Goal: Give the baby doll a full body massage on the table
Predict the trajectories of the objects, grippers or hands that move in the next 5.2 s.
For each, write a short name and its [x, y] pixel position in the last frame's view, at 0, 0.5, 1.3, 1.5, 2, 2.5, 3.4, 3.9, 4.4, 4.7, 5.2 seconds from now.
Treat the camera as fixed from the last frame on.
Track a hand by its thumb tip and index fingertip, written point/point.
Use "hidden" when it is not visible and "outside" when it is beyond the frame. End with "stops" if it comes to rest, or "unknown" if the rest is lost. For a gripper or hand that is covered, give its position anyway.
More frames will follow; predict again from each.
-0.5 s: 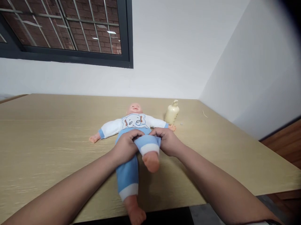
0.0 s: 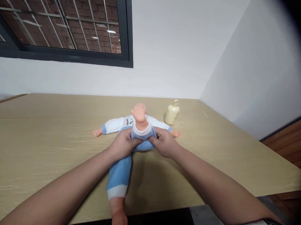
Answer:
right hand: [149, 138]/[147, 139] [148, 140]/[149, 141] [147, 142]/[146, 140] [147, 138]/[148, 141] [147, 138]/[146, 140] [145, 139]/[145, 140] [145, 138]/[144, 137] [145, 134]/[147, 140] [149, 136]/[151, 137] [148, 133]/[149, 138] [148, 135]/[144, 131]

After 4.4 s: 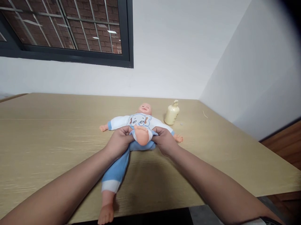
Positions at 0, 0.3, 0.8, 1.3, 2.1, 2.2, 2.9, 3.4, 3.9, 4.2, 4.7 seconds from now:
baby doll in blue and white outfit: [138, 133] [138, 133] [138, 134] [138, 133] [133, 132] [133, 132] [140, 124] stops
right hand: [148, 136]/[150, 137] [147, 133]/[148, 137] [148, 135]/[143, 131] [151, 139]/[142, 135] [142, 159]/[142, 135] [141, 160]/[142, 134] [147, 148]/[149, 128] [146, 151]/[148, 130] [149, 158]/[144, 133] [149, 157]/[144, 132] [151, 155]/[147, 130]

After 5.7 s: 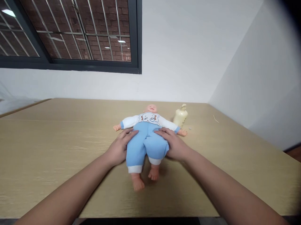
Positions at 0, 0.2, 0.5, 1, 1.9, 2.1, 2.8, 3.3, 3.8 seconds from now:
baby doll in blue and white outfit: [147, 128] [147, 131] [145, 137] [145, 139] stops
left hand: [134, 146]/[138, 132] [135, 148]/[140, 139] [137, 156]/[143, 142] [137, 155]/[142, 145] [130, 138]/[128, 145] [130, 139]/[129, 144] [121, 134]/[120, 135] [120, 139]/[117, 133] [107, 123]/[117, 124]
right hand: [162, 148]/[155, 132] [160, 148]/[155, 137] [157, 153]/[150, 141] unknown

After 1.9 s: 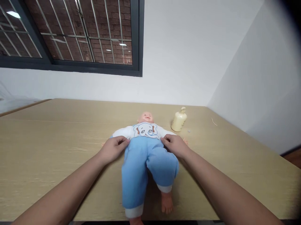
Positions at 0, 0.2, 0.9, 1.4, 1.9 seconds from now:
left hand: [130, 140]/[128, 147] [130, 141]/[129, 146] [121, 136]/[120, 137] [120, 140]/[116, 135] [108, 124]/[117, 125]
right hand: [162, 138]/[165, 145] [163, 137]/[167, 144] [170, 138]/[174, 136] [171, 141]/[176, 139] [188, 118]/[179, 124]

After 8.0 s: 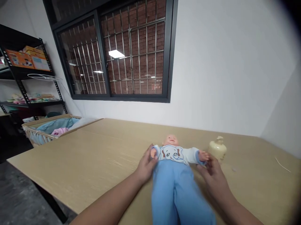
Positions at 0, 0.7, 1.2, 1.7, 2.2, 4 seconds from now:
baby doll in blue and white outfit: [172, 166] [173, 167] [174, 168] [173, 167] [173, 169] [171, 176]
left hand: [156, 157]/[153, 146] [146, 148]/[147, 148] [163, 166]/[159, 150] [152, 152]/[150, 149] [151, 152]/[148, 152] [150, 151]/[150, 150]

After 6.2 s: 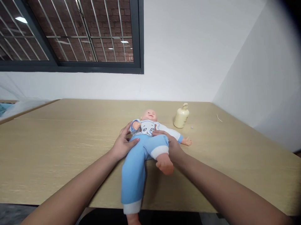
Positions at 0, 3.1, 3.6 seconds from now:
right hand: [155, 144]/[153, 134] [154, 177]/[138, 157] [155, 139]/[152, 135]

